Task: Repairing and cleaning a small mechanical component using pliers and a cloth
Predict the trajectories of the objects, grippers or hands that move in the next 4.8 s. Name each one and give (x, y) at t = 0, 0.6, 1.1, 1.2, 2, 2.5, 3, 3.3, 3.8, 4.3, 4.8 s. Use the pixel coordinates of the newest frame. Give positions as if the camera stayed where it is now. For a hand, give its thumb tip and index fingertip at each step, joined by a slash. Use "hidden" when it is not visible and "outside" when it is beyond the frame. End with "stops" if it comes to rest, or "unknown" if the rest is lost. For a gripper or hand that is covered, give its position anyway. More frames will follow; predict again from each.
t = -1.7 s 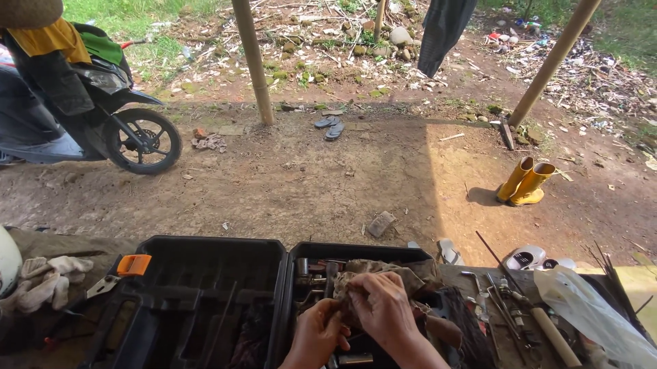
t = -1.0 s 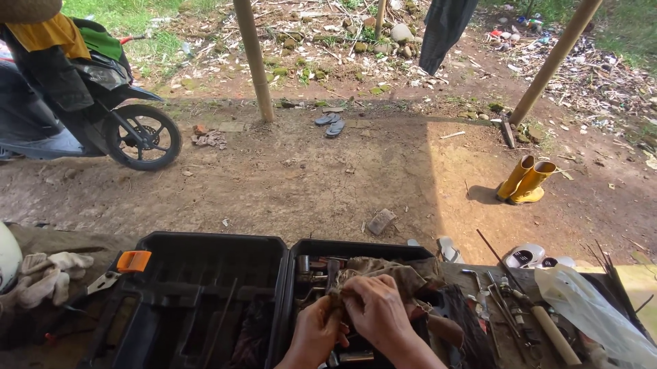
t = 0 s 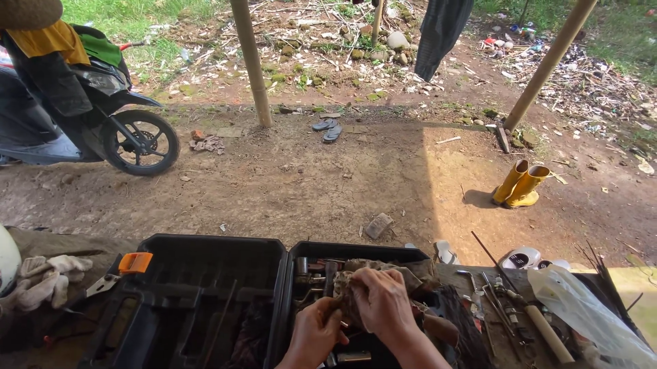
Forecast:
left hand: (341, 312)/(346, 308) (351, 318)/(348, 312) (351, 320)/(350, 315) (350, 320)/(349, 315) (349, 322)/(351, 319) (348, 320)/(350, 317) (344, 316)/(345, 314) (346, 317)/(347, 315) (342, 313)/(346, 310) (332, 301)/(335, 298) (328, 299)/(330, 302)
right hand: (353, 286)/(354, 283) (357, 293)/(355, 287) (360, 290)/(357, 286) (357, 290)/(356, 288) (362, 286)/(361, 284) (362, 285)/(363, 283) (357, 290)/(357, 285) (361, 286)/(359, 282) (367, 283)/(365, 277) (347, 303)/(345, 298) (349, 304)/(344, 296)

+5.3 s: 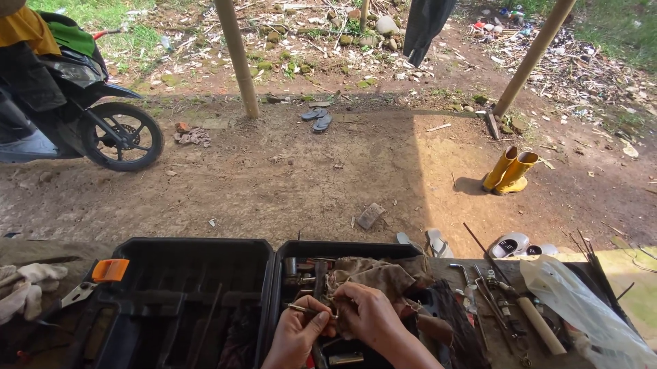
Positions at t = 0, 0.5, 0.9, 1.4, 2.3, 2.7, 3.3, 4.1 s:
left hand: (327, 311)/(328, 313) (319, 304)/(326, 306) (315, 299)/(321, 299) (316, 302)/(327, 302) (327, 308)/(335, 303) (330, 314)/(336, 314) (321, 308)/(328, 317) (321, 307)/(328, 319)
right hand: (337, 301)/(338, 301) (346, 289)/(344, 289) (345, 310)/(334, 308) (335, 300)/(334, 293) (337, 294)/(338, 302) (338, 293)/(339, 297) (333, 297)/(332, 295) (343, 289)/(340, 286)

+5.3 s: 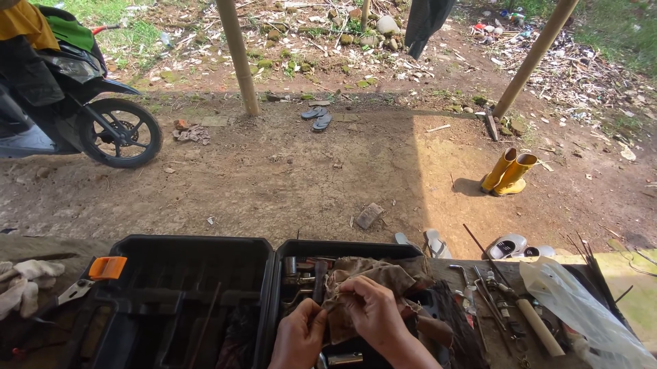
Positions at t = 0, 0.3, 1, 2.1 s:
right hand: (342, 293)/(340, 291) (350, 286)/(349, 285) (335, 305)/(331, 302) (339, 294)/(339, 293)

